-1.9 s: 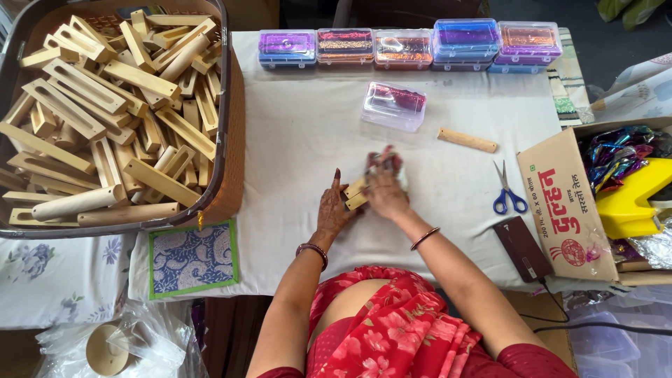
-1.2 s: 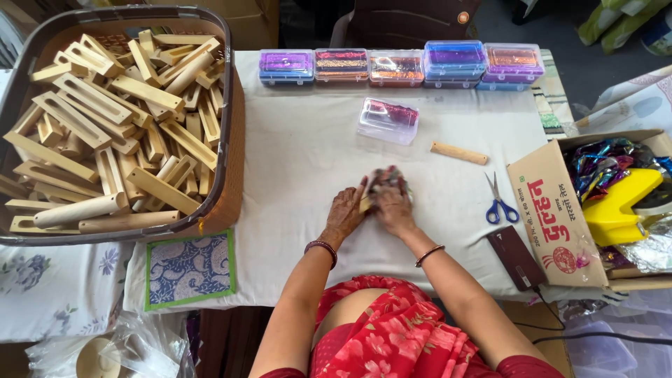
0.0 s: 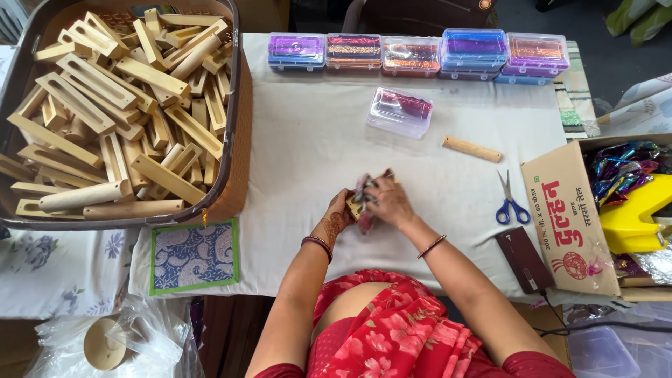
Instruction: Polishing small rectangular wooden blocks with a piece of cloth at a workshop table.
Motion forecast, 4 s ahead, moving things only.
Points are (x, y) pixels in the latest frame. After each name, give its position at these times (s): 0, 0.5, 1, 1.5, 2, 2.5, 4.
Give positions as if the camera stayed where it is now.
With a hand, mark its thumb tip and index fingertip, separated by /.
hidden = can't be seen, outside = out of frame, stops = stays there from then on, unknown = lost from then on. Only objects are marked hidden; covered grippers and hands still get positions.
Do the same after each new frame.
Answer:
patterned polishing cloth: (365, 197) (362, 203) (366, 205) (370, 190) (396, 170) (398, 167) (368, 190)
slotted rectangular wooden block: (375, 198) (385, 191) (384, 197) (385, 195) (374, 202) (375, 199) (389, 188)
right hand: (368, 203)/(367, 191) (363, 209)/(363, 197) (362, 226)/(359, 217) (372, 203)/(368, 189) (368, 192)/(381, 170) (372, 188)/(385, 165) (362, 203)/(365, 194)

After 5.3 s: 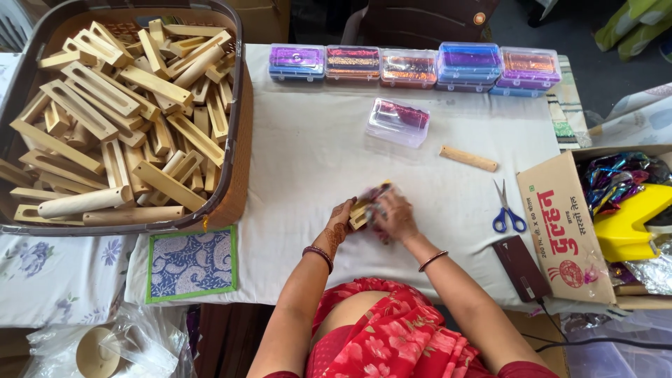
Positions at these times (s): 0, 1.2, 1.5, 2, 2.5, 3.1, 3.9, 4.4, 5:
patterned polishing cloth: (380, 204) (388, 187) (362, 213) (368, 196) (388, 178) (375, 199) (369, 213) (384, 176) (389, 178)
slotted rectangular wooden block: (364, 204) (366, 204) (374, 195) (360, 207) (366, 200) (378, 192) (374, 196) (389, 166) (393, 177)
slotted rectangular wooden block: (366, 215) (370, 214) (381, 204) (365, 215) (370, 211) (384, 200) (381, 203) (387, 228) (387, 228)
left hand: (352, 199)/(359, 200) (352, 198)/(358, 198) (348, 193)/(358, 201) (344, 191)/(357, 200) (351, 196)/(358, 203) (348, 197)/(359, 200) (352, 194)/(359, 201) (372, 184)/(374, 173) (369, 181)/(380, 184)
right hand: (373, 211)/(377, 199) (376, 203)/(379, 191) (357, 224)/(354, 213) (378, 202)/(376, 191) (376, 199)/(382, 182) (358, 209)/(357, 200) (370, 220)/(367, 210) (370, 201)/(372, 182) (371, 199)/(372, 178)

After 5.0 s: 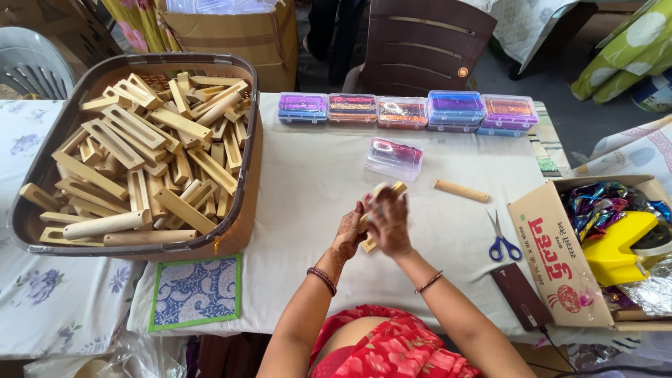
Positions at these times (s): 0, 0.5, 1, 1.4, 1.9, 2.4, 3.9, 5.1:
patterned polishing cloth: (380, 200) (374, 207) (377, 214) (368, 213) (369, 214) (371, 213) (382, 227) (376, 214)
slotted rectangular wooden block: (384, 203) (383, 200) (389, 207) (374, 196) (376, 199) (373, 198) (354, 217) hidden
slotted rectangular wooden block: (378, 237) (378, 237) (378, 237) (378, 237) (378, 237) (378, 237) (378, 237) (378, 200)
left hand: (362, 205)/(373, 209) (361, 206)/(372, 211) (364, 207)/(377, 206) (361, 203)/(373, 204) (369, 210)/(374, 201) (364, 205)/(374, 202) (358, 222)/(346, 207) (367, 202)/(373, 201)
right hand: (364, 219)/(364, 199) (365, 225)/(362, 209) (367, 230)/(364, 212) (367, 227)/(363, 213) (368, 229)/(365, 215) (375, 226)/(367, 213) (386, 241)/(376, 220) (369, 230)/(364, 210)

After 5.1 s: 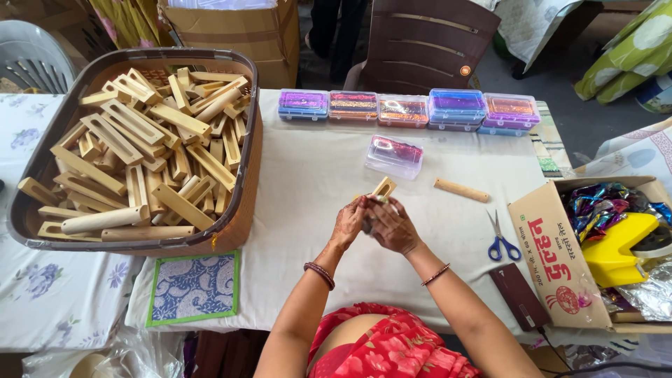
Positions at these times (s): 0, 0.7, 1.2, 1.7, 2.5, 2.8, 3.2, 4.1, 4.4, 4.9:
patterned polishing cloth: (376, 210) (394, 195) (383, 207) (394, 195) (364, 221) (399, 196) (397, 197) (385, 229) (370, 219) (364, 221)
slotted rectangular wooden block: hidden (345, 216) (345, 216) (345, 216) (345, 216) (345, 216) (345, 216) (349, 211) (381, 212) (384, 222)
slotted rectangular wooden block: (378, 195) (372, 211) (376, 203) (373, 214) (377, 208) (378, 214) (375, 223) (349, 206) (384, 208) (386, 227)
left hand: (367, 198)/(373, 197) (371, 211)/(371, 208) (370, 211)/(372, 224) (370, 210)/(373, 204) (357, 201)/(369, 203) (377, 219)/(374, 209) (379, 221)/(380, 217) (345, 232)/(347, 205) (369, 223)/(376, 213) (359, 240)/(359, 237)
right hand: (369, 226)/(364, 206) (389, 201)/(389, 181) (388, 208)/(383, 184) (392, 204)/(393, 180) (360, 237)/(357, 213) (390, 207)/(395, 186) (390, 210)/(392, 187) (385, 223)/(387, 204) (367, 225)/(364, 204) (365, 228)/(359, 209)

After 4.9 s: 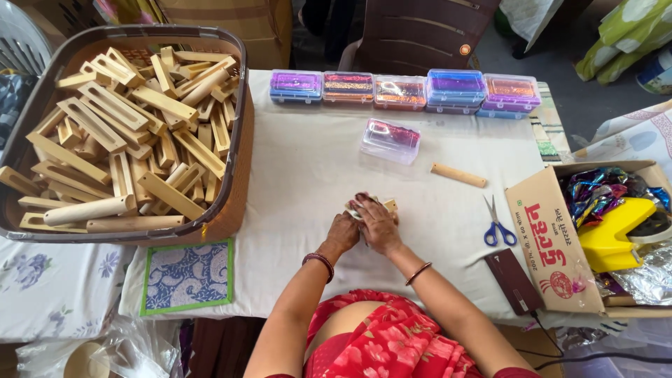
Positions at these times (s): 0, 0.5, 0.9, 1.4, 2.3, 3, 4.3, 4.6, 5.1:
patterned polishing cloth: (362, 210) (376, 198) (409, 210) (380, 219) (373, 200) (351, 207) (387, 191) (364, 203) (371, 198)
slotted rectangular wooden block: (382, 209) (369, 218) (373, 217) (369, 213) (363, 216) (373, 202) (365, 215) (375, 205) (383, 204)
slotted rectangular wooden block: (384, 215) (372, 225) (381, 226) (368, 224) (365, 221) (376, 207) (368, 219) (378, 208) (385, 209)
left hand: (356, 227)/(356, 225) (360, 234)/(366, 216) (357, 227)/(357, 212) (363, 224)/(359, 211) (348, 228)/(346, 212) (344, 227)/(337, 207) (350, 214)/(358, 215) (349, 215)/(354, 222) (360, 220)/(354, 204)
right hand: (363, 216)/(357, 198) (380, 206)/(376, 186) (411, 212)/(409, 195) (388, 226)/(380, 214) (376, 209)/(370, 197) (349, 221)/(342, 199) (370, 202)/(380, 179) (350, 225)/(351, 199) (366, 214)/(363, 197)

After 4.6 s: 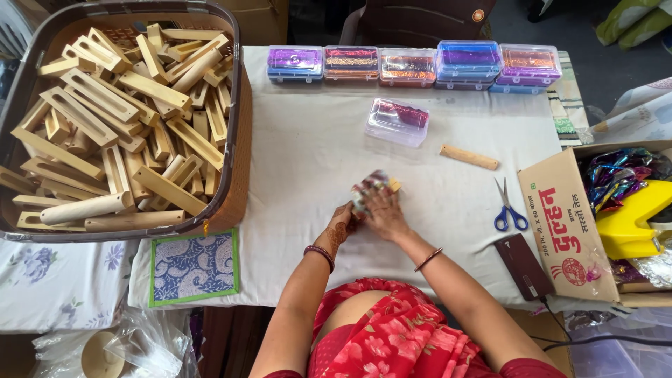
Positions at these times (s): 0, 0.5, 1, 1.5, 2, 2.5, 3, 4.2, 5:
patterned polishing cloth: (371, 190) (378, 186) (354, 198) (385, 185) (405, 187) (405, 187) (389, 189) (381, 181) (411, 162)
slotted rectangular wooden block: (382, 190) (391, 192) (385, 196) (371, 198) (374, 197) (372, 198) (363, 199) (390, 177) (385, 195)
slotted rectangular wooden block: (385, 193) (393, 196) (387, 201) (372, 204) (375, 203) (372, 203) (364, 204) (396, 179) (391, 200)
left hand: (355, 201)/(360, 207) (366, 208)/(360, 191) (354, 215)/(350, 198) (355, 212)/(350, 188) (353, 214)/(339, 180) (355, 213)/(338, 179) (351, 212)/(341, 179) (370, 191)/(378, 190) (374, 196)/(382, 189)
right hand: (356, 214)/(357, 186) (373, 202)/(369, 184) (365, 211)/(354, 195) (386, 197)/(380, 187) (405, 198)/(397, 186) (389, 204)/(384, 188) (367, 209)/(366, 190) (371, 209)/(369, 190) (406, 167)/(413, 154)

